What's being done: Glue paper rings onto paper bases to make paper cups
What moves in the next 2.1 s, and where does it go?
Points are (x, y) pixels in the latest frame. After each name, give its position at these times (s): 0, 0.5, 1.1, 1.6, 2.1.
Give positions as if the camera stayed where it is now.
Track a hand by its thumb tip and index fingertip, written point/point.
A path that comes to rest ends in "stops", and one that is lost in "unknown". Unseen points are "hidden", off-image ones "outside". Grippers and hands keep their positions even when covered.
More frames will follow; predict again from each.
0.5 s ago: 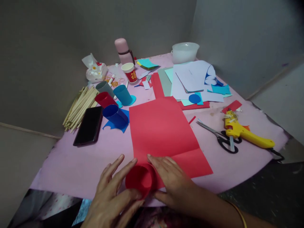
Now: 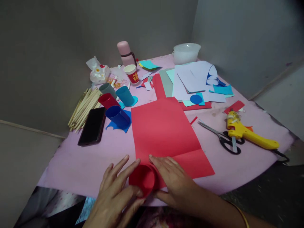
red paper ring: (143, 180) (149, 174) (152, 178) (157, 181) (155, 179)
left hand: (139, 195)/(140, 196) (141, 200)/(127, 165) (145, 196)/(139, 168) (145, 193)/(144, 170) (146, 195)/(144, 170)
right hand: (157, 194)/(149, 160) (159, 193)/(150, 161) (157, 197)/(153, 159) (155, 197)/(153, 160) (154, 192)/(149, 168)

